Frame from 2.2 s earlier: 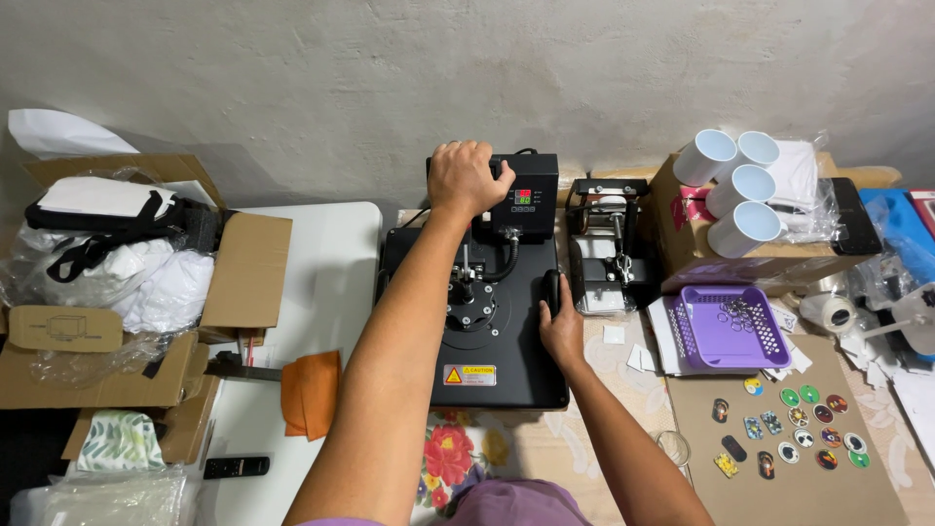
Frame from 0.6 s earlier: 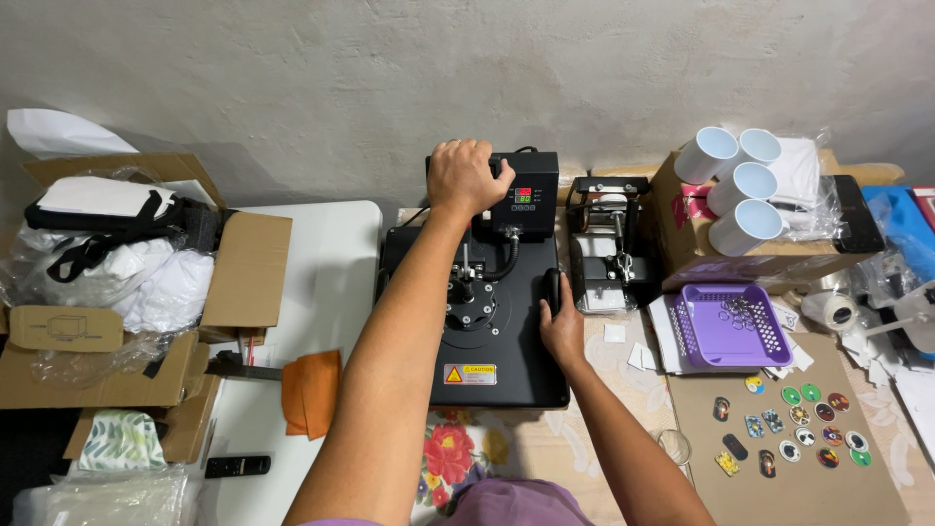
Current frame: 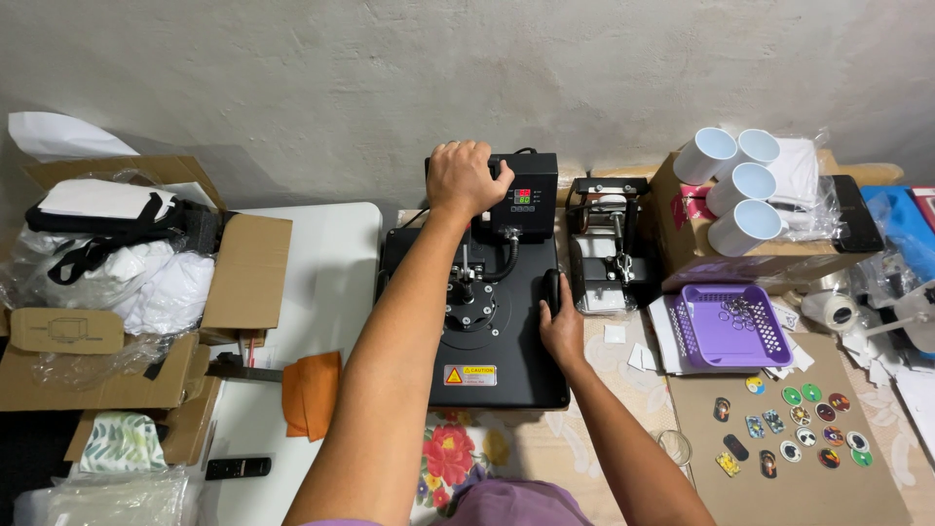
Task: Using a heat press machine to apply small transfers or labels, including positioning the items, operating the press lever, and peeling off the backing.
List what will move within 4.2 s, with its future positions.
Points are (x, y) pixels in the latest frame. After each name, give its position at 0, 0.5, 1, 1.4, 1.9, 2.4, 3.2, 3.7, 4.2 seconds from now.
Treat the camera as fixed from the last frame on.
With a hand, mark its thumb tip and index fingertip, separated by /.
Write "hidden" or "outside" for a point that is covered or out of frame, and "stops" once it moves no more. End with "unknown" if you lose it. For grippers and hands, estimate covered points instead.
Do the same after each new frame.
black heat press lever with red grip: (469, 180) (468, 300) (474, 356) stops
left hand: (504, 166)/(484, 169) (506, 317)/(490, 306) (502, 388)/(492, 395) (506, 391)/(491, 400) (500, 386)/(490, 390) stops

